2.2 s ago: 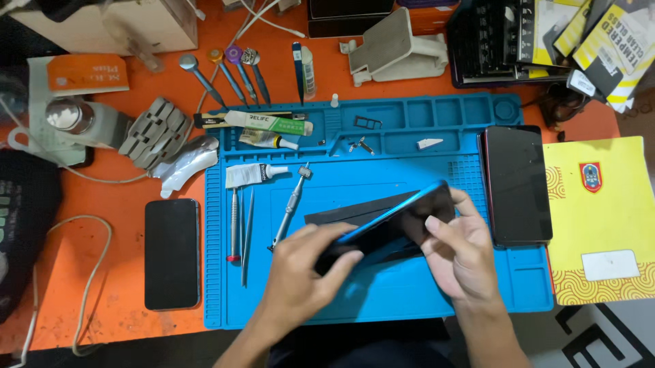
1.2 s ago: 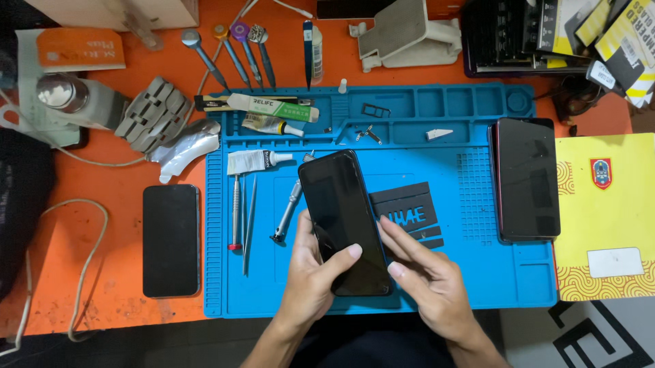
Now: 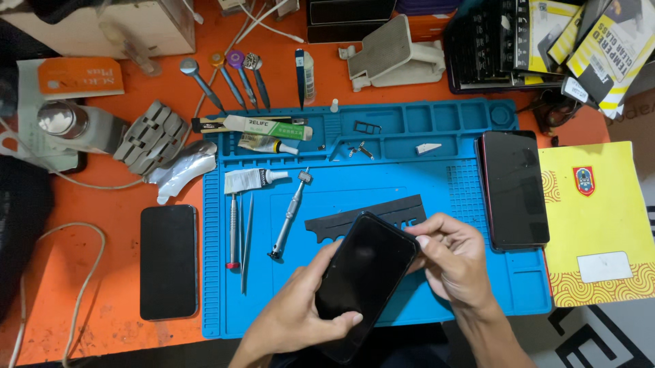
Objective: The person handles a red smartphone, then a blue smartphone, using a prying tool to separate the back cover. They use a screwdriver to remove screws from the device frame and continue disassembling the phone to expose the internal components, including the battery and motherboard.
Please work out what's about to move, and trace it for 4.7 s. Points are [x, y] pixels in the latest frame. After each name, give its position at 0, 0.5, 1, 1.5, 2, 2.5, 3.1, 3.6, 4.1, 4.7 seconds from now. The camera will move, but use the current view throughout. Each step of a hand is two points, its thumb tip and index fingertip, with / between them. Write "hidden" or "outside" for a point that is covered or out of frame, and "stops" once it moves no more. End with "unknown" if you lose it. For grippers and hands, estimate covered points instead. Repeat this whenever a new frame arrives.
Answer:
blue smartphone body with black screen: [363, 283] [363, 237] [359, 240] [341, 243] [335, 242] [344, 236] [362, 239] [374, 256] [374, 261] [377, 260]
left hand: [364, 320]/[360, 245] [313, 269]/[295, 203] [334, 259]/[284, 212] [334, 249]/[264, 208] [323, 244]/[263, 203] [352, 260]/[299, 200] [400, 300]/[322, 212] [405, 313]/[337, 225] [393, 315]/[347, 225] [386, 323]/[354, 228]
right hand: [420, 243]/[412, 239] [439, 240]/[427, 195] [441, 263]/[440, 217] [425, 266]/[416, 259] [406, 278]/[425, 260] [392, 283]/[405, 219] [397, 259]/[393, 256] [420, 233]/[413, 247] [425, 229]/[417, 205] [435, 232]/[425, 219]

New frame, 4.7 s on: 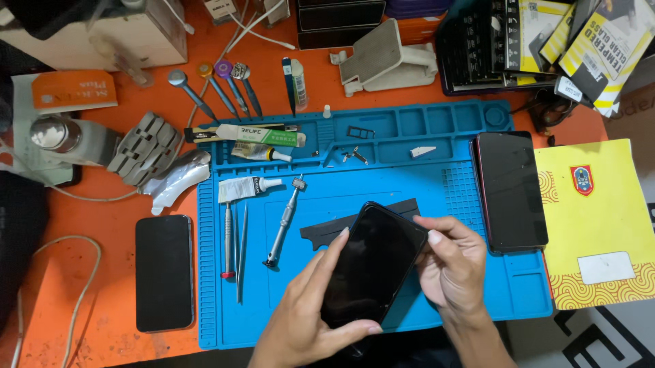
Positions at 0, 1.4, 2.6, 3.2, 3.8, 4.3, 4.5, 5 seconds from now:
blue smartphone body with black screen: [372, 268] [362, 229] [371, 263] [373, 262] [363, 265] [358, 259] [356, 258] [320, 258]
phone back cover with blue rim: hidden hidden hidden hidden hidden hidden [409, 230] [376, 268]
left hand: [382, 333]/[347, 237] [382, 289]/[328, 205] [377, 321]/[338, 239] [378, 320]/[342, 238] [357, 323]/[340, 233] [351, 319]/[341, 222] [355, 321]/[341, 221] [295, 287]/[337, 260]
right hand: [431, 238]/[421, 225] [370, 306]/[386, 237] [420, 252]/[411, 222] [424, 246]/[414, 223] [416, 252]/[412, 237] [416, 243]/[405, 225] [405, 260]/[401, 218] [418, 249]/[419, 202]

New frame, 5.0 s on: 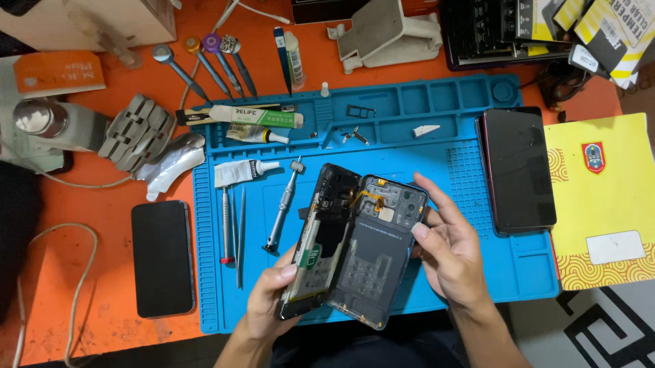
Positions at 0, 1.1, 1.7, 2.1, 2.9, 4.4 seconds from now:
blue smartphone body with black screen: [319, 241] [342, 243] [339, 244] [343, 243] [346, 256] [346, 256]
phone back cover with blue rim: [377, 250] [398, 242] [395, 240] [394, 239] [403, 255] [403, 255]
silver screwdriver with black cap: hidden hidden hidden hidden [286, 226] [325, 200]
left hand: [293, 271]/[336, 244] [340, 262]/[322, 221] [339, 271]/[303, 215] [342, 271]/[314, 222] [276, 243]/[271, 246] [345, 212]/[321, 175]
right hand: [420, 231]/[422, 183] [410, 252]/[420, 196] [412, 246]/[419, 193] [405, 244]/[413, 198] [401, 230]/[405, 195] [368, 235]/[360, 179]

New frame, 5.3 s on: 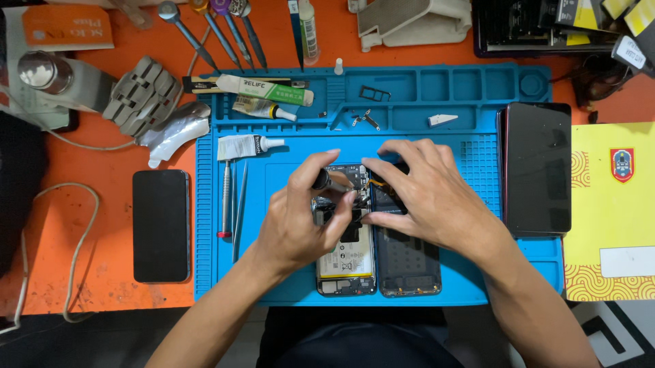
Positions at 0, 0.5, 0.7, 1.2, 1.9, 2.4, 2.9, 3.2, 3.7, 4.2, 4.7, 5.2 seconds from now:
silver screwdriver with black cap: [337, 184] [343, 193] [349, 195] [352, 192] [355, 188] [355, 188] [346, 179] [341, 173] [331, 164] [341, 170] [340, 170] hidden
left hand: [351, 200]/[334, 160] [362, 205]/[346, 173] [371, 199]/[357, 170] [379, 191]/[378, 200] [372, 196]/[364, 170] [372, 198]/[366, 174] [368, 211]/[386, 194] [367, 208]/[383, 203] [356, 182]/[341, 145] [358, 185]/[350, 152] [358, 186]/[350, 151] [362, 213]/[383, 209]
right hand: [370, 225]/[367, 168] [369, 225]/[367, 167] [368, 226]/[362, 165] [387, 226]/[367, 169] [365, 225]/[368, 172] [366, 223]/[368, 170] [369, 224]/[365, 166] [372, 221]/[363, 165] [368, 226]/[364, 167] [368, 227]/[365, 170] [369, 226]/[364, 169] [380, 224]/[363, 168]

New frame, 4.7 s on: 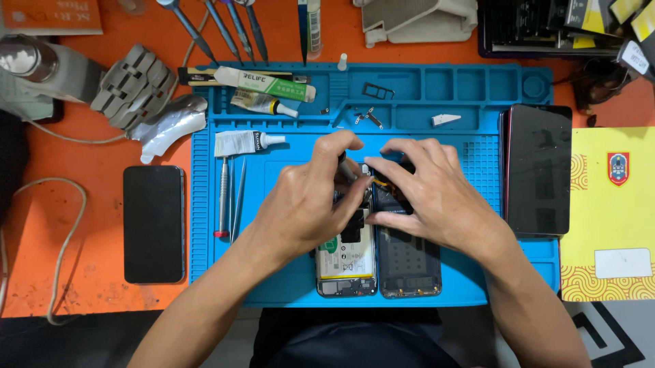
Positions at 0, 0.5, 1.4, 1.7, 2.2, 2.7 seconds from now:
left hand: [365, 187]/[360, 151] [370, 214]/[393, 211] [365, 215]/[376, 201] [363, 213]/[384, 217] [377, 203]/[380, 193] [373, 203]/[379, 190]

